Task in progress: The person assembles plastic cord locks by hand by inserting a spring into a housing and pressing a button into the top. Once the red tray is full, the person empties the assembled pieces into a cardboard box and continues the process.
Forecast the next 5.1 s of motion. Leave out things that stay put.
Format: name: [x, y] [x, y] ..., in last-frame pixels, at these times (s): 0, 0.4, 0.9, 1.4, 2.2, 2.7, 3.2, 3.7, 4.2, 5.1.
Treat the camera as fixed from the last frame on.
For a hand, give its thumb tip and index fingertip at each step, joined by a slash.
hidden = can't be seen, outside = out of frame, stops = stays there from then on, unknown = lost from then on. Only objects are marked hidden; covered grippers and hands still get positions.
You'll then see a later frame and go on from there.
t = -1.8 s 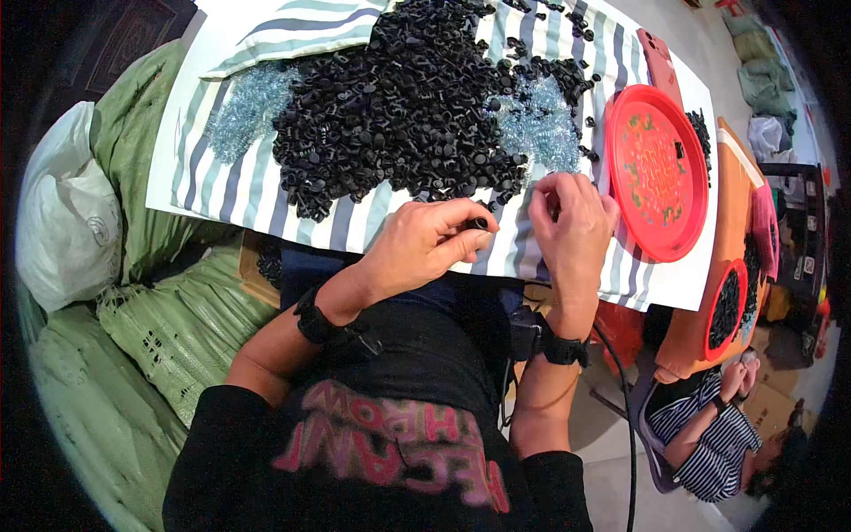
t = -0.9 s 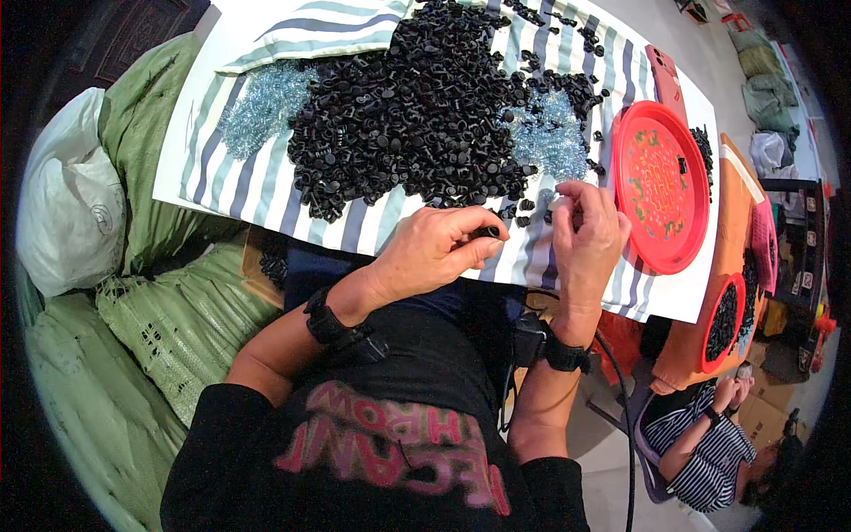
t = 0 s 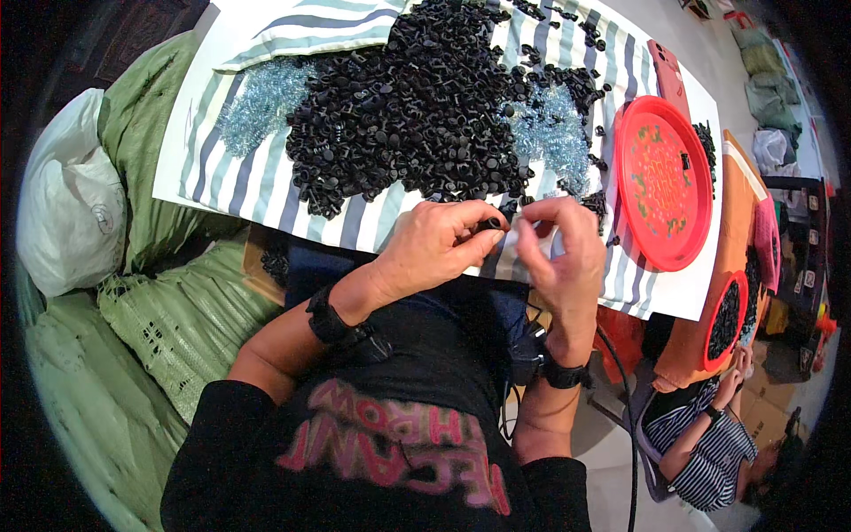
small metal spring: [519, 217] hidden hidden hidden [491, 222] [495, 225] hidden hidden hidden hidden
black cord lock button: hidden hidden hidden hidden [523, 217] [528, 219] [498, 224] [499, 217] [502, 222] [497, 214]
left hand: [492, 237]/[498, 228] [480, 234]/[494, 225] [484, 234]/[495, 225] [484, 235]/[495, 226] [489, 233]/[500, 225] [493, 237]/[499, 229] [490, 238]/[493, 233] [493, 237]/[490, 236] [494, 236]/[490, 237] [488, 227]/[480, 230]
right hand: [522, 228]/[531, 220] [499, 237]/[500, 222] [499, 230]/[502, 221] [498, 234]/[503, 228] [576, 234]/[579, 230] [523, 225]/[533, 215] [500, 229]/[504, 220] [499, 224]/[509, 219] [505, 225]/[512, 220] [482, 231]/[507, 206]

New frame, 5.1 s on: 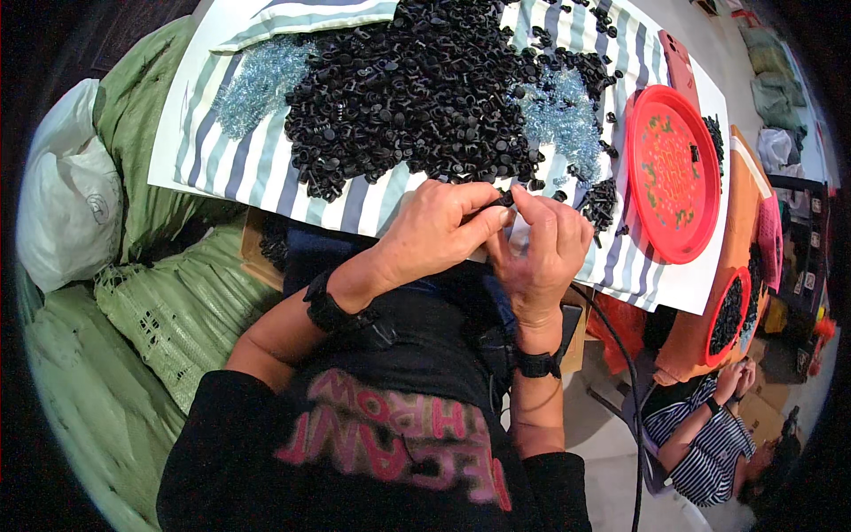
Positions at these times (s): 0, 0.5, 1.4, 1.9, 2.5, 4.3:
right hand: [490, 215]/[518, 191] [483, 217]/[513, 185] [487, 215]/[507, 184] [501, 197]/[510, 199] [511, 208]/[512, 194] [487, 217]/[512, 201]

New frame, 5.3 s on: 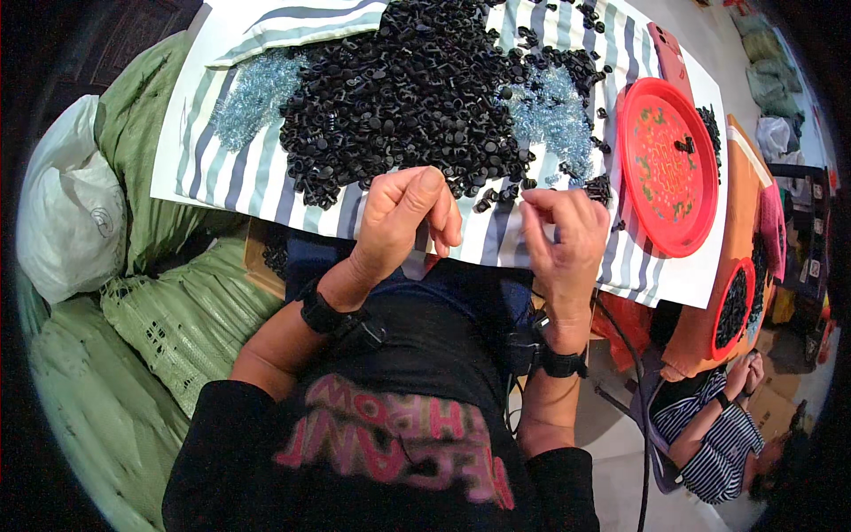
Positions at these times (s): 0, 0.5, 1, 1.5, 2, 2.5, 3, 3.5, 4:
black cord lock housing: hidden hidden hidden [387, 86] [457, 126] [473, 208] [482, 203] stops
left hand: [426, 165]/[436, 221] [495, 236]/[469, 241] [474, 197]/[468, 218] [419, 182]/[432, 239] [417, 159]/[459, 219] [480, 218]/[492, 221] [483, 218]/[497, 206] stops
right hand: [526, 208]/[533, 199] [497, 176]/[500, 166] [468, 134]/[464, 122] [392, 97]/[388, 79] [465, 141]/[464, 124] [546, 219]/[550, 198] [543, 182]/[555, 175] [552, 187]/[560, 181] [556, 186]/[559, 176]

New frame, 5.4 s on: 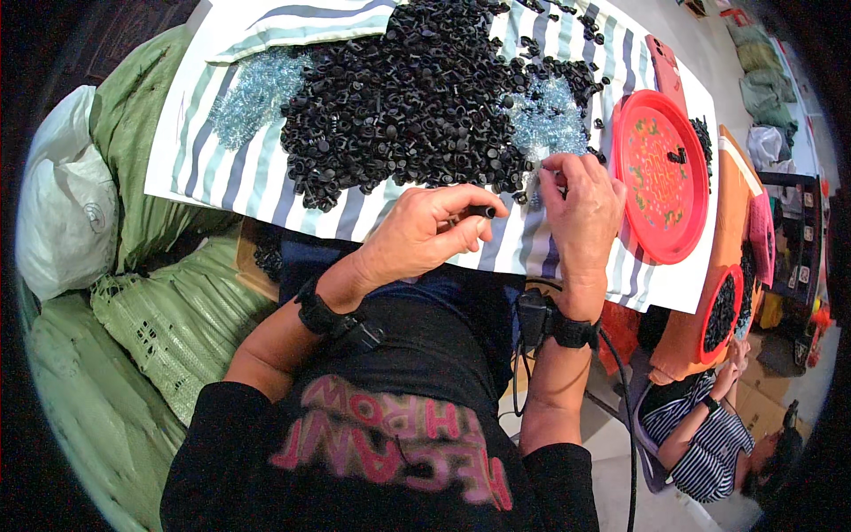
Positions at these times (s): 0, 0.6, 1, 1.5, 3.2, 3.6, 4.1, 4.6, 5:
small metal spring: [540, 164] [497, 200] hidden hidden [487, 202] [486, 205] hidden hidden hidden
black cord lock button: hidden hidden hidden hidden [509, 193] [530, 204] [491, 196] stops
left hand: [484, 223]/[499, 212] [482, 214]/[496, 204] [481, 215]/[494, 205] [477, 210]/[486, 201] [480, 210]/[497, 201] [482, 219]/[498, 206] [481, 213]/[490, 206] [483, 204]/[487, 204] [483, 206]/[479, 206]
right hand: [547, 175]/[554, 169] [506, 207]/[512, 198] [491, 203]/[493, 191] [487, 209]/[496, 201] [518, 203]/[523, 193] [519, 209]/[532, 198] [492, 201]/[500, 196] [475, 213]/[498, 190] [476, 214]/[499, 190]

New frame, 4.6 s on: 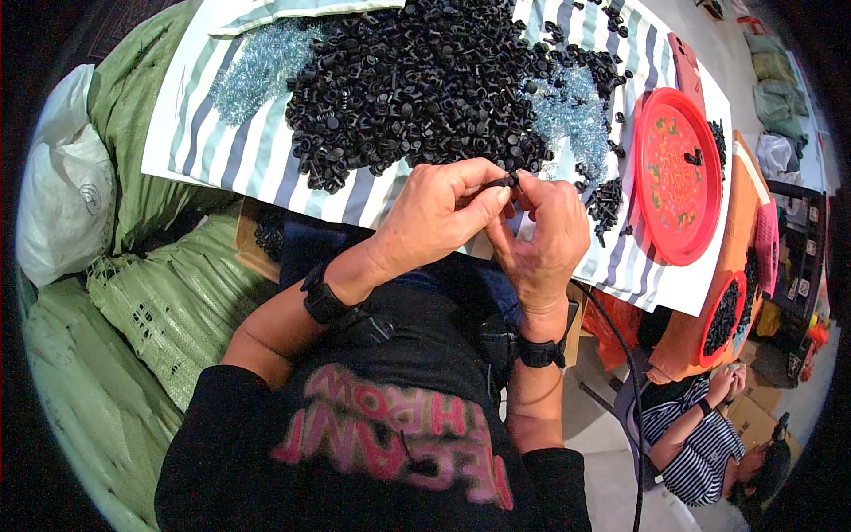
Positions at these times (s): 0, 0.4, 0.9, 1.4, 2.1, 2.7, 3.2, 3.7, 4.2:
left hand: [502, 193]/[504, 192] [500, 195]/[495, 194] [498, 195]/[491, 198] [500, 194]/[484, 198] [502, 200]/[503, 204] [501, 205]/[503, 208] [500, 205]/[502, 206] [502, 202]/[499, 210] [500, 193]/[496, 201]
right hand: [491, 201]/[519, 179] [492, 203]/[519, 179] [481, 210]/[514, 181] [481, 203]/[507, 175] [508, 186]/[516, 190] [526, 201]/[526, 181] [520, 200]/[519, 178] [515, 195]/[516, 179] [491, 209]/[518, 172]

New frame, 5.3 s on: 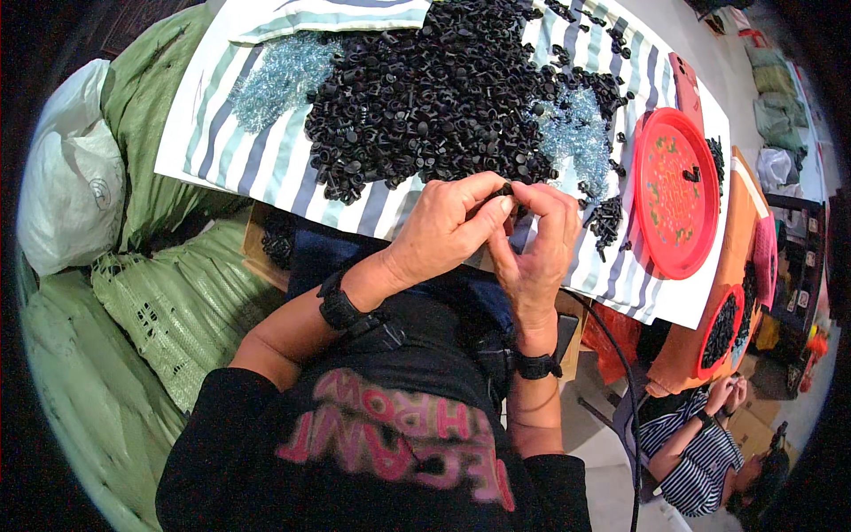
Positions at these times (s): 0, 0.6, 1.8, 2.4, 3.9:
black cord lock housing: [503, 192] [518, 208] [672, 168] hidden hidden
black cord lock button: [508, 189] [526, 205] [677, 165] hidden hidden
black cord lock housing: hidden hidden hidden [432, 85] [489, 148]
left hand: [507, 202]/[509, 206] [511, 220]/[505, 225] [514, 220]/[514, 223] [473, 183]/[462, 246] [468, 170]/[484, 209]
right hand: [489, 216]/[516, 186] [499, 223]/[536, 200] [662, 173]/[689, 162] [444, 98]/[445, 78] [487, 161]/[500, 142]

